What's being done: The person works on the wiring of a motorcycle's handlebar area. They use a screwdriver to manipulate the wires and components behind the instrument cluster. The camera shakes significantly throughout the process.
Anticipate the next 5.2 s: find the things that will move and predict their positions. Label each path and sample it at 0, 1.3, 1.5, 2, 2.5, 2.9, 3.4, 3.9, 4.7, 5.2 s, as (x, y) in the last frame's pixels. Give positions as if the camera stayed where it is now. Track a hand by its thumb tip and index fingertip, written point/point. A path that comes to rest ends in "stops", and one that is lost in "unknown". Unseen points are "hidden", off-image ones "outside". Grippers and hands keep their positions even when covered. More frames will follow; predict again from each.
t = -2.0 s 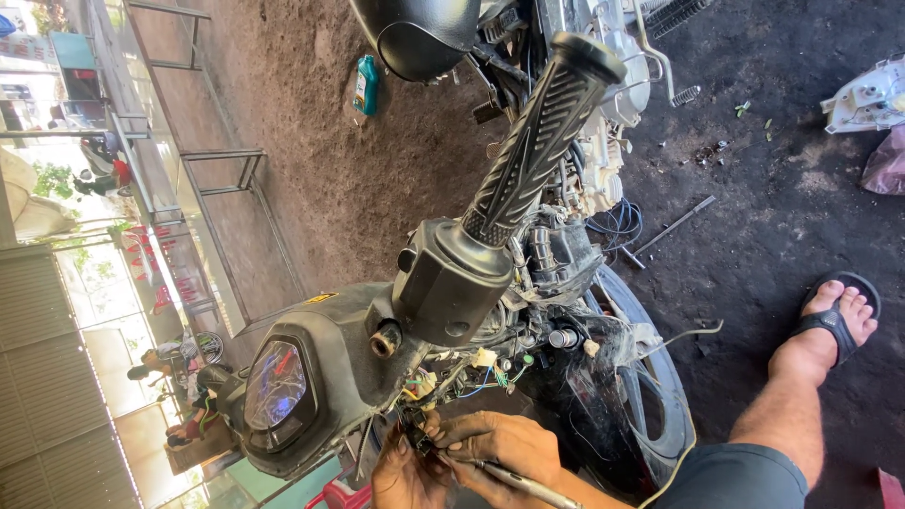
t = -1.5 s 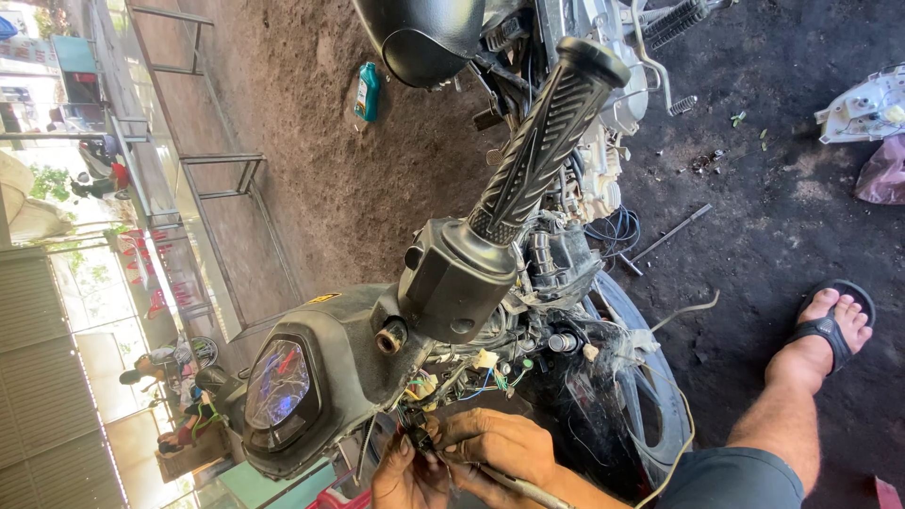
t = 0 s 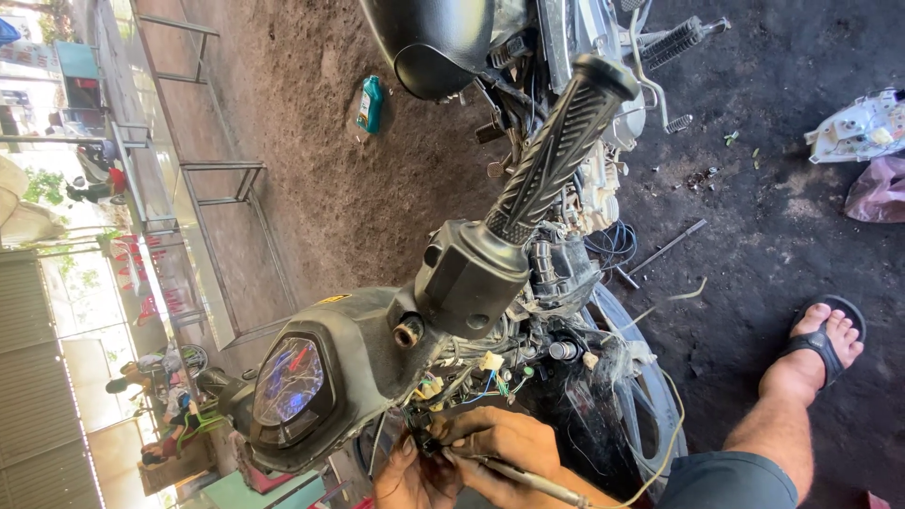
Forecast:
metal test-probe screwdriver with wire lead: (532, 481) hidden hidden (466, 391) (456, 391) (459, 371) (448, 362) (475, 358) (477, 353) (467, 355)
wire bundle with plastic connector: (426, 436) hidden hidden hidden hidden hidden hidden hidden (437, 373) (438, 365)
left hand: (408, 440)/(423, 415) (414, 409)/(412, 384) (428, 410)/(424, 388) (444, 408)/(441, 388) (401, 384)/(424, 356) (411, 369)/(424, 350) (408, 358)/(417, 350) (402, 364)/(410, 366) (417, 363)/(419, 356) (413, 362)/(410, 343)
right hand: (450, 458)/(463, 449) (454, 401)/(453, 405) (452, 402)/(453, 402) (441, 392)/(440, 408) (435, 387)/(435, 401) (430, 381)/(435, 390) (415, 373)/(420, 374) (440, 362)/(444, 360) (451, 365)/(451, 373) (433, 373)/(442, 373)

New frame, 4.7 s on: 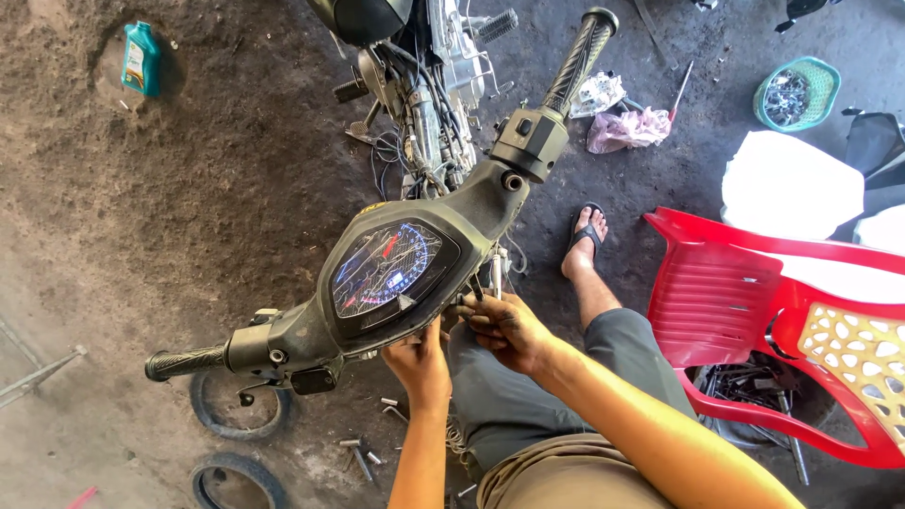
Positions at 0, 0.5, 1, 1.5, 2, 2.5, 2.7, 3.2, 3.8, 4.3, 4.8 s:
wire bundle with plastic connector: (458, 310) (466, 298) (469, 296) (470, 295) (471, 295) (462, 302) (461, 304) hidden hidden hidden hidden
left hand: (436, 308)/(431, 303) (431, 308)/(417, 295) (433, 309)/(421, 297) (437, 306)/(424, 290) (432, 316)/(419, 299) (427, 321)/(419, 303) (429, 315)/(424, 303) (436, 312)/(429, 305) (436, 310)/(426, 296) (439, 311)/(422, 291) (439, 314)/(412, 287)

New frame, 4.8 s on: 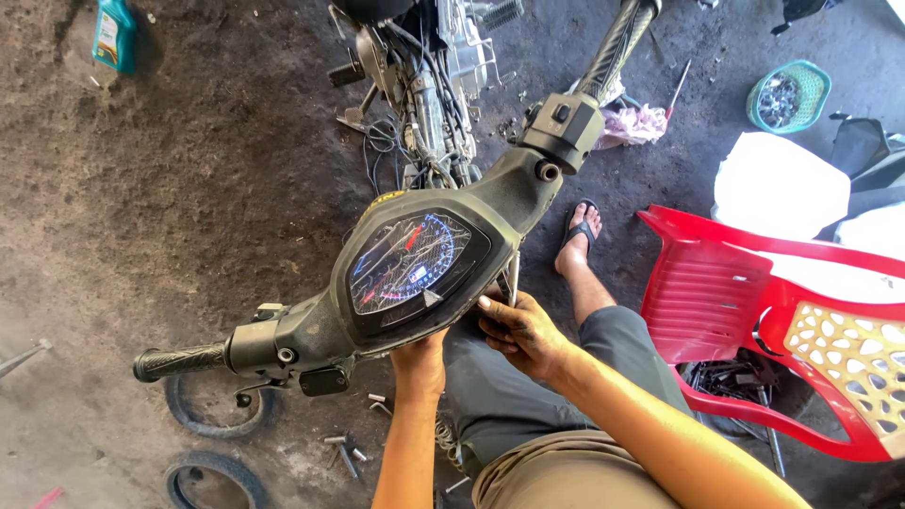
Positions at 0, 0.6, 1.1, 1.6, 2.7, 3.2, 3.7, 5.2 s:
metal test-probe screwdriver with wire lead: (513, 279) (519, 285) (519, 286) (530, 289) (524, 303) (517, 297) (527, 299) (497, 281)
wire bundle with plastic connector: hidden (465, 306) (452, 310) (458, 318) (463, 331) (464, 324) (462, 310) (478, 310)
left hand: (449, 309)/(420, 281) (451, 311)/(445, 297) (452, 319)/(447, 306) (445, 329)/(445, 316) (450, 345)/(451, 332) (463, 338)/(462, 324) (462, 322)/(461, 310) (473, 313)/(460, 307)
right hand: (484, 300)/(476, 303) (484, 313)/(478, 303) (481, 320)/(474, 304) (488, 319)/(481, 302) (490, 332)/(483, 316) (487, 320)/(479, 314) (480, 327)/(479, 311) (479, 297)/(476, 295)

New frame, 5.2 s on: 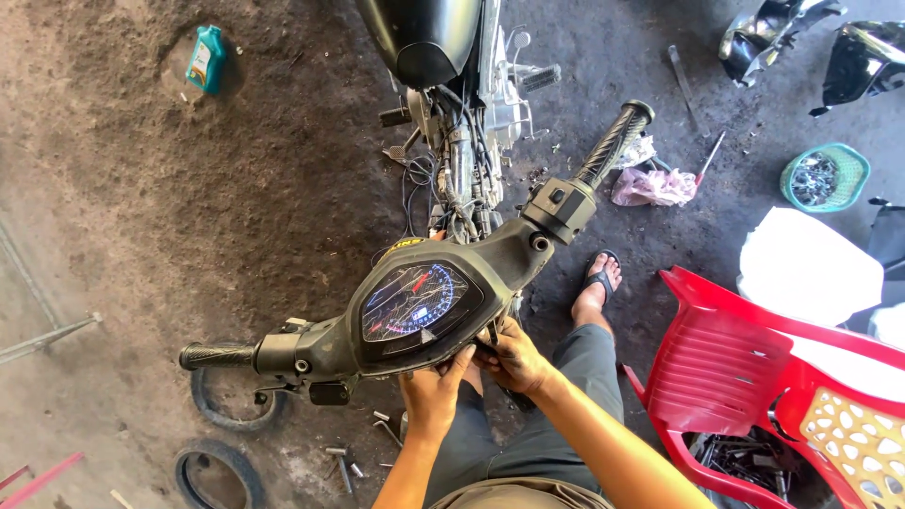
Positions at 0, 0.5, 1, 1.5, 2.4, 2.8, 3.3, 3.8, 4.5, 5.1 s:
metal test-probe screwdriver with wire lead: (499, 320) (497, 325) (506, 321) (507, 316) (504, 332) (503, 338) (498, 335) (496, 334) (521, 314) (532, 299)
wire bundle with plastic connector: (478, 344) (477, 348) (478, 341) (482, 336) (455, 346) (454, 343) (457, 334) (469, 329) (467, 334) (479, 331)
left hand: (471, 347)/(462, 339) (470, 349)/(460, 344) (469, 346)/(455, 341) (474, 344)/(458, 339) (443, 339)/(445, 331) (443, 342)/(440, 333) (444, 338)/(443, 324) (461, 327)/(423, 309) (450, 340)/(424, 312) (461, 340)/(454, 321)
right hand: (481, 332)/(480, 330) (481, 333)/(476, 324) (479, 333)/(482, 335) (483, 333)/(484, 340) (464, 355)/(464, 339) (463, 358)/(466, 340) (462, 354)/(466, 334) (473, 350)/(473, 343) (493, 332)/(490, 316) (512, 315)/(504, 315)

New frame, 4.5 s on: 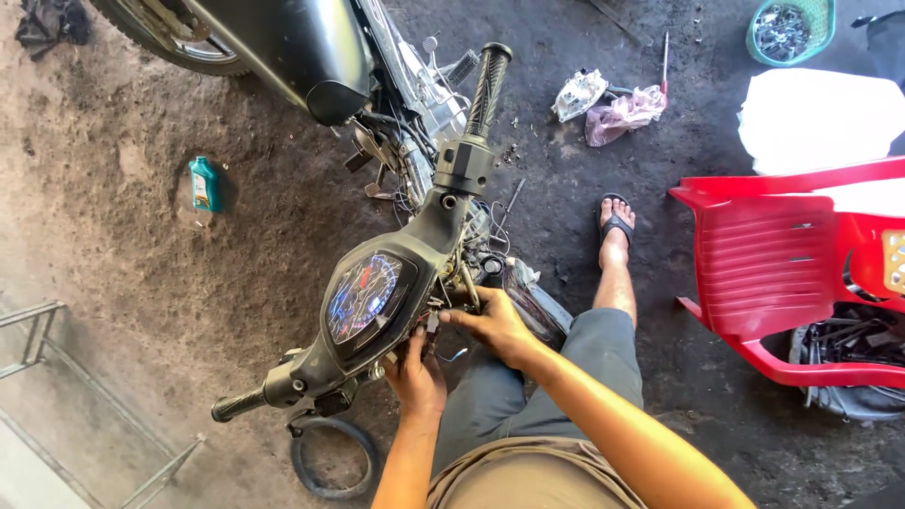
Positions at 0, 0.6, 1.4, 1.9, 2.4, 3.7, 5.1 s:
metal test-probe screwdriver with wire lead: (470, 286) (470, 267) (461, 263) (458, 262) (459, 262) (459, 266) (464, 269)
left hand: (418, 333)/(391, 318) (421, 329)/(411, 315) (422, 324)/(408, 313) (420, 324)/(405, 314) (417, 331)/(401, 319) (410, 317)/(413, 306) (429, 323)/(400, 312)
right hand: (446, 311)/(443, 298) (451, 289)/(449, 292) (436, 289)/(435, 280) (436, 281)/(433, 275) (438, 282)/(434, 277) (439, 291)/(430, 283) (436, 286)/(433, 273)

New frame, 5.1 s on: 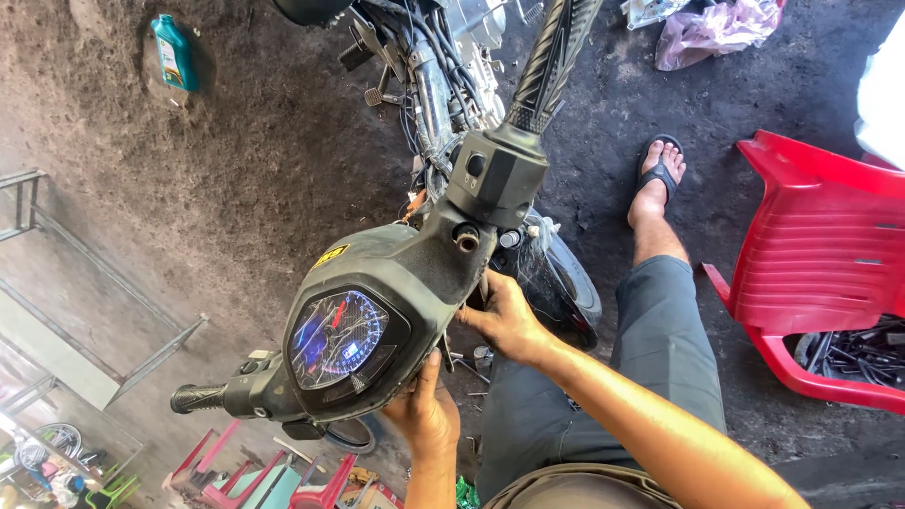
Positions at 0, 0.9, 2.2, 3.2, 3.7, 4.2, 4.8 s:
metal test-probe screwdriver with wire lead: (484, 287) (480, 275) (478, 273) (474, 272) (477, 272) (480, 270) (487, 266)
wire bundle with plastic connector: (444, 348) (437, 335) (436, 328) stops
left hand: (435, 355)/(401, 337) (437, 350)/(424, 339) (434, 349)/(412, 335) (440, 347)/(420, 335) (444, 349)/(428, 340) (440, 352)/(418, 339) (434, 354)/(413, 339)
right hand: (447, 310)/(444, 285) (445, 305)/(443, 282) (443, 302)/(439, 285) (448, 302)/(441, 286) (445, 306)/(442, 291) (445, 309)/(444, 296) (456, 313)/(451, 301)

